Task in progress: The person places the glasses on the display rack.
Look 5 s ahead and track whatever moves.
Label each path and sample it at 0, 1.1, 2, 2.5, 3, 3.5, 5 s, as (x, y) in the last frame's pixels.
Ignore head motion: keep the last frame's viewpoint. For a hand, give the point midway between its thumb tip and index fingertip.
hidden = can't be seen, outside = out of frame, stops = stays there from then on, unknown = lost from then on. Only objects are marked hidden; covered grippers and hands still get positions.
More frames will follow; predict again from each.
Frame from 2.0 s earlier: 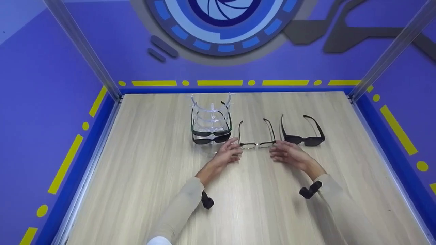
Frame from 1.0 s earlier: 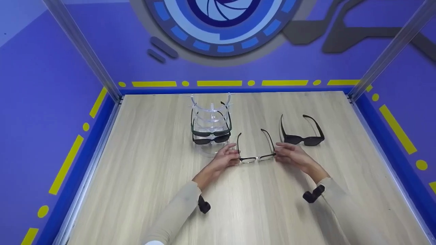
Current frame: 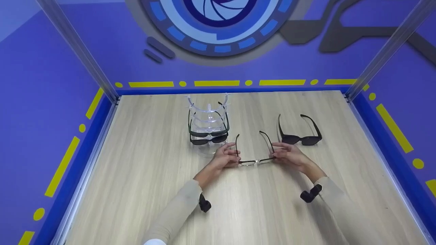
thin-framed clear eyeglasses: (257, 161) (263, 160) (253, 159) (247, 159) (242, 157) (235, 154) (211, 140)
left hand: (240, 154) (243, 150) (232, 149) (225, 148) (219, 148) (211, 146) (189, 133)
right hand: (275, 152) (284, 149) (276, 147) (270, 145) (265, 144) (258, 140) (236, 129)

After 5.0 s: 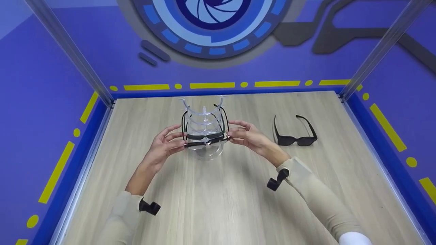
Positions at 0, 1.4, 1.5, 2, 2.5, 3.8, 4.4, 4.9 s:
thin-framed clear eyeglasses: (207, 143) (206, 125) stops
left hand: (185, 136) (186, 120) (186, 120) (186, 121) (186, 121) (181, 139) (196, 155) (212, 159)
right hand: (231, 131) (229, 117) (229, 118) (227, 119) (228, 119) (246, 132) (261, 135) (277, 134)

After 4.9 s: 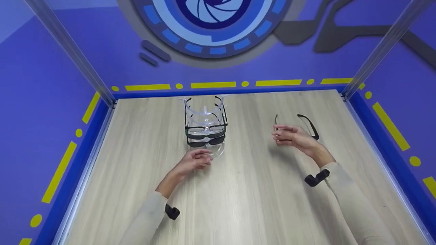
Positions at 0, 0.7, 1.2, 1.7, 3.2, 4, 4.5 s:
thick-framed black sunglasses: (298, 139) (298, 139) (298, 139) (298, 139) (297, 139) (297, 143) (295, 149)
left hand: (213, 158) (232, 158) (246, 154) (260, 154) (278, 140) stops
right hand: (278, 133) (304, 137) (319, 141) (328, 143) (320, 135) (320, 138) (318, 144)

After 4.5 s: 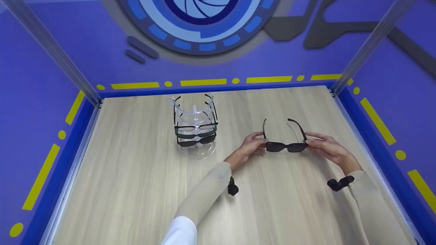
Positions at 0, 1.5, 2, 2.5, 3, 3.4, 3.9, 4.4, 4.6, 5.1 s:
thick-framed black sunglasses: (286, 146) (272, 161) (268, 161) (263, 158) (263, 157) (263, 151) (263, 148) (256, 142) (252, 140) (244, 137)
left hand: (269, 139) (254, 152) (248, 151) (242, 147) (241, 145) (240, 141) (237, 136) (231, 131) (225, 128) (217, 126)
right hand: (308, 140) (294, 150) (289, 150) (285, 147) (285, 145) (286, 138) (286, 134) (283, 128) (278, 125) (271, 122)

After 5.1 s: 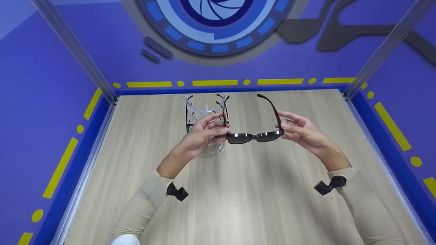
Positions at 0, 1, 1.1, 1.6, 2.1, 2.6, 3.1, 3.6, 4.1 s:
thick-framed black sunglasses: (254, 137) (235, 127) (233, 126) (226, 122) (220, 118) (215, 116) (211, 114) (208, 114) (207, 113)
left hand: (228, 125) (209, 116) (207, 116) (199, 112) (194, 109) (190, 108) (187, 107) stops
right hand: (282, 122) (262, 112) (261, 112) (252, 108) (248, 104) (242, 105) (238, 104) stops

